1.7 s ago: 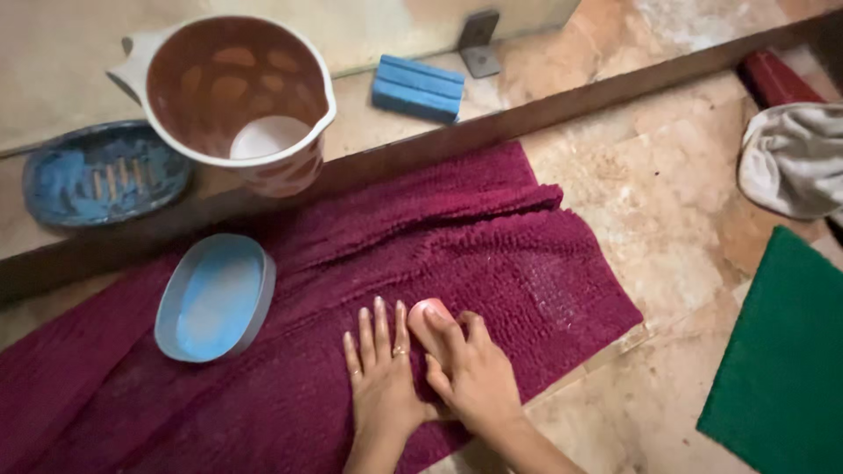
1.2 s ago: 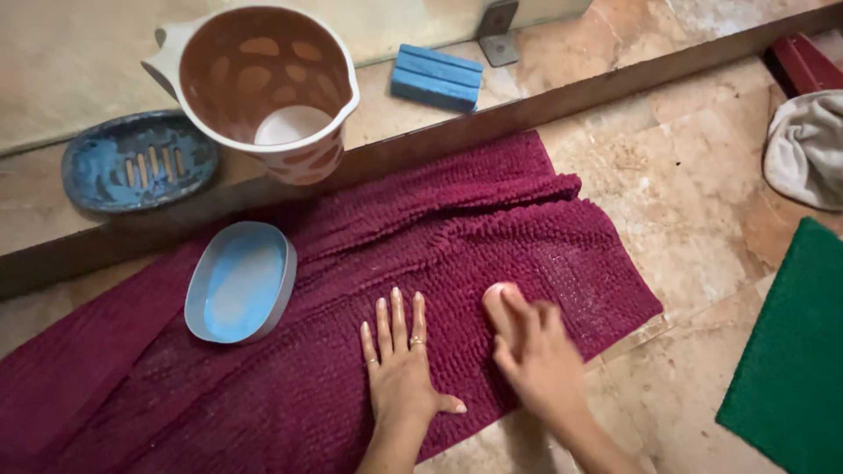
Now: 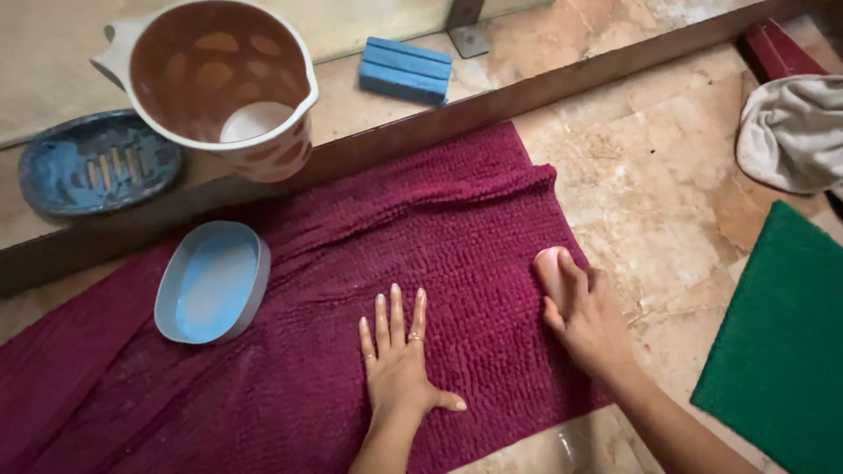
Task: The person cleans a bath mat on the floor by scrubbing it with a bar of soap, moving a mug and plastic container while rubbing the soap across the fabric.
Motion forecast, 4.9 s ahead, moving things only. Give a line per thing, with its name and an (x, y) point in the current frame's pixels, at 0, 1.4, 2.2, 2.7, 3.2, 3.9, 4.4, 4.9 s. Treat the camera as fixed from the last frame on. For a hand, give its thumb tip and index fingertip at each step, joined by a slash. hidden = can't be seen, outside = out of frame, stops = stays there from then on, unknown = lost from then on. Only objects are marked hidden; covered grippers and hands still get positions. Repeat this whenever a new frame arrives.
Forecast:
pink soap bar: (555, 276) (470, 314) (437, 307) (464, 297) (414, 316) (415, 352) (402, 347) (358, 331)
maroon bath mat: (332, 342) (332, 342) (332, 342) (332, 342) (332, 342) (308, 355) (317, 372) (307, 359)
left hand: (462, 411)/(414, 290) (465, 396)/(419, 288) (452, 383)/(403, 284) (460, 414)/(406, 300) (377, 402)/(338, 345) (401, 458)/(355, 403) (352, 436)/(326, 387) (345, 424)/(272, 354)
right hand: (540, 302)/(562, 256) (464, 342)/(487, 303) (435, 337)/(454, 283) (460, 329)/(486, 281) (411, 348)/(422, 278) (417, 384)/(412, 315) (399, 377)/(411, 305) (366, 364)/(365, 304)

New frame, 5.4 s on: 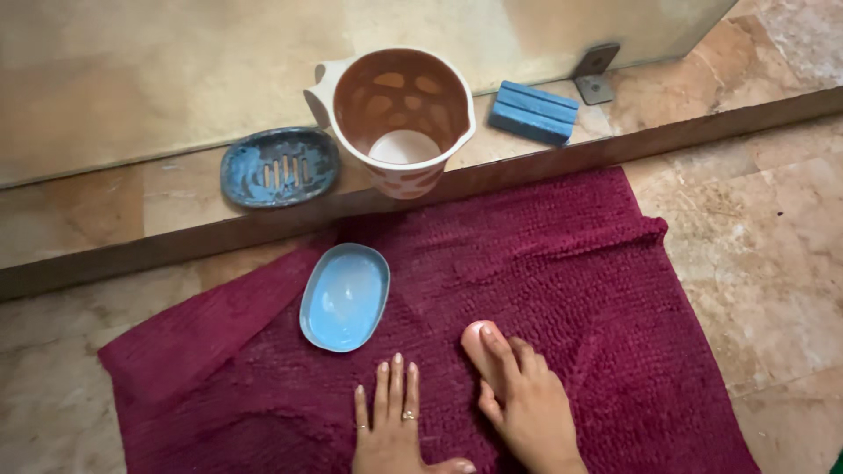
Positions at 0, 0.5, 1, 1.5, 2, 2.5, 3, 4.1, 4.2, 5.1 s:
pink soap bar: (483, 350) (422, 352) (459, 335) (491, 356) (496, 369) (412, 380) (481, 335) (435, 366) (460, 353) (512, 308)
left hand: (467, 461)/(405, 367) (433, 397)/(400, 335) (459, 445)/(401, 331) (443, 438)/(423, 379) (446, 447)/(428, 387) (424, 430)/(393, 366) (446, 445)/(390, 358) (451, 418)/(410, 324) (453, 438)/(407, 329) (415, 363)/(406, 325)
right hand: (484, 385)/(493, 331) (413, 384)/(437, 313) (461, 367)/(470, 299) (485, 391)/(508, 329) (499, 401)/(512, 346) (408, 415)/(422, 359) (470, 365)/(489, 326) (431, 401)/(442, 345) (462, 384)/(464, 334) (504, 341)/(520, 290)

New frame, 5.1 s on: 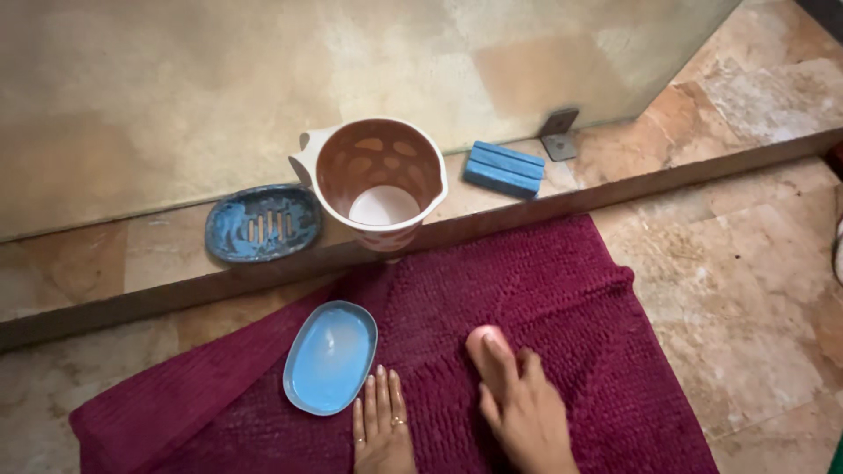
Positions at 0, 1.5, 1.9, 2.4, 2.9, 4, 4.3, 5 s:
pink soap bar: (491, 355) (432, 415) (492, 374) (502, 369) (493, 369) (461, 396) (515, 361) (531, 401)
maroon bath mat: (402, 392) (402, 392) (402, 392) (402, 392) (402, 392) (402, 392) (402, 392) (408, 412)
left hand: (399, 415)/(389, 376) (434, 469)/(381, 365) outside/(383, 372) outside/(385, 375) outside/(387, 372) outside/(388, 369) outside/(393, 374) outside/(400, 414)
right hand: (486, 390)/(498, 338) (434, 458)/(429, 401) (486, 407)/(502, 354) (501, 403)/(508, 349) (487, 414)/(488, 365) (473, 429)/(470, 386) (509, 393)/(527, 343) (528, 428)/(548, 367)

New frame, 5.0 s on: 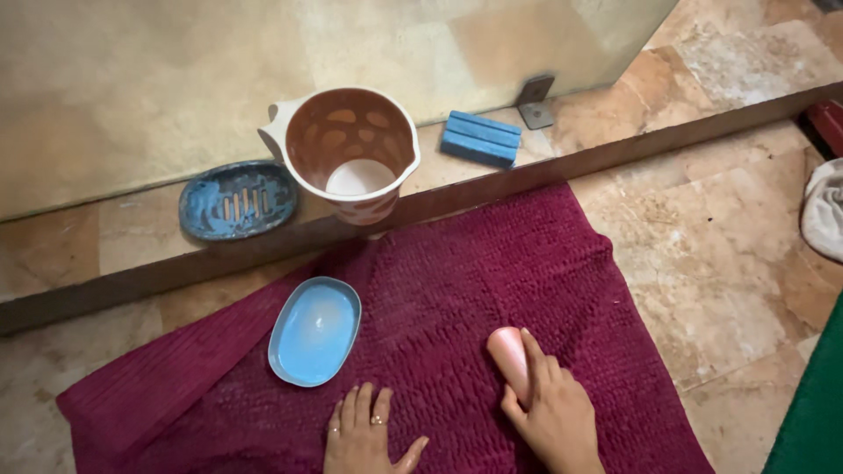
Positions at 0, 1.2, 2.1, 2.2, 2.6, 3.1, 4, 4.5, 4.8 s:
pink soap bar: (511, 361) (453, 305) (439, 304) (438, 303) (508, 304) (427, 352) (522, 322) (503, 314) (448, 382)
maroon bath mat: (385, 375) (402, 369) stops
left hand: (422, 437)/(384, 382) (409, 331)/(411, 283) (348, 272)/(350, 271) (345, 272)/(347, 271) (423, 350)/(415, 297) (443, 407)/(393, 324) (465, 443)/(399, 331) (467, 445)/(397, 331) (461, 434)/(394, 331)
right hand: (508, 387)/(526, 327) (453, 338)/(466, 270) (439, 339)/(449, 268) (438, 336)/(449, 266) (491, 314)/(537, 273) (427, 386)/(436, 338) (511, 351)/(536, 303) (497, 343)/(513, 299) (461, 423)/(453, 369)

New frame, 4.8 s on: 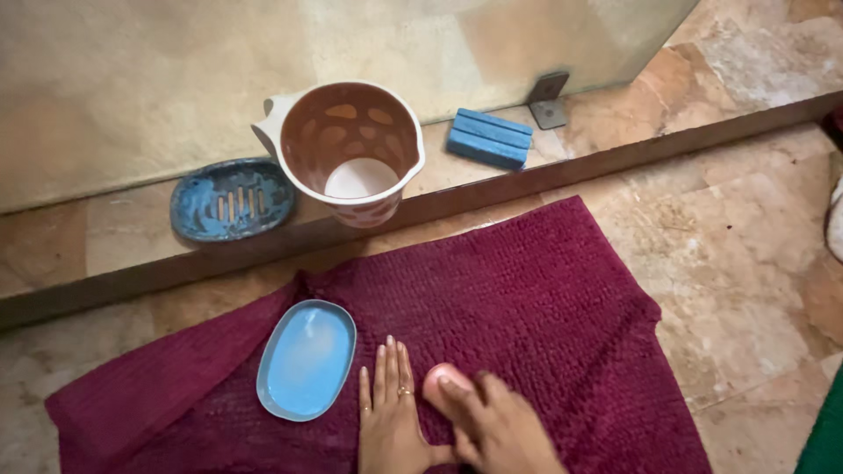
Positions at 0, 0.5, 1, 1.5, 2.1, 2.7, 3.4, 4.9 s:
pink soap bar: (450, 392) (451, 433) (461, 428) (465, 427) (457, 394) (473, 347) (478, 309) (447, 276)
left hand: (462, 446)/(395, 338) (463, 436)/(396, 360) (477, 455)/(400, 348) (472, 463)/(395, 355) (466, 465)/(388, 355) (463, 468)/(388, 354) (463, 471)/(386, 356) (456, 468)/(381, 353)
right hand: (463, 435)/(456, 379) (466, 449)/(443, 414) (481, 453)/(449, 414) (484, 454)/(450, 414) (477, 415)/(449, 378) (490, 372)/(468, 334) (492, 339)/(472, 288) (457, 307)/(442, 255)

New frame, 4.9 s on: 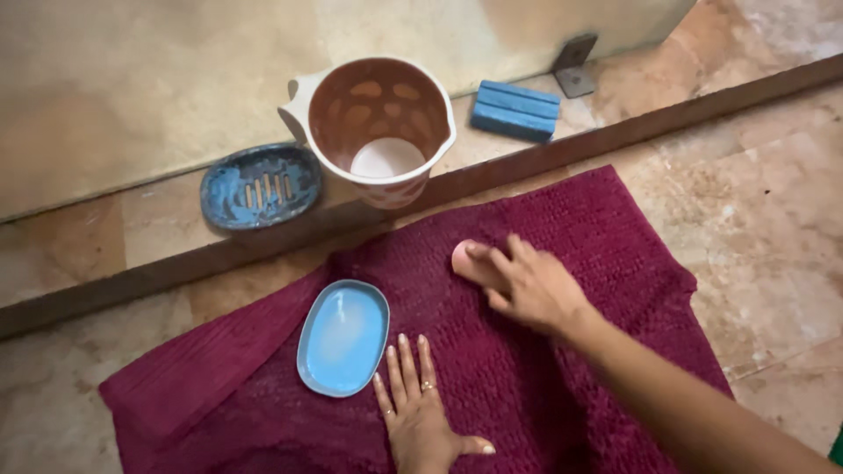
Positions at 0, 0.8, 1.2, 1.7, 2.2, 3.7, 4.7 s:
pink soap bar: (479, 265) (450, 317) (446, 331) (436, 326) (432, 320) (558, 338) (532, 389)
maroon bath mat: (428, 361) (428, 361) (428, 361) (428, 361) (428, 361) (428, 361) (447, 372)
left hand: (495, 455)/(414, 343) (495, 448)/(414, 342) (499, 447)/(416, 344) (496, 443)/(418, 341) (496, 438)/(417, 337) (522, 417)/(473, 338) (491, 402)/(469, 353)
right hand: (490, 296)/(474, 244) (468, 338)/(440, 302) (469, 359)/(436, 317) (463, 346)/(441, 318) (450, 338)/(429, 297) (548, 368)/(579, 306) (525, 419)/(550, 365)

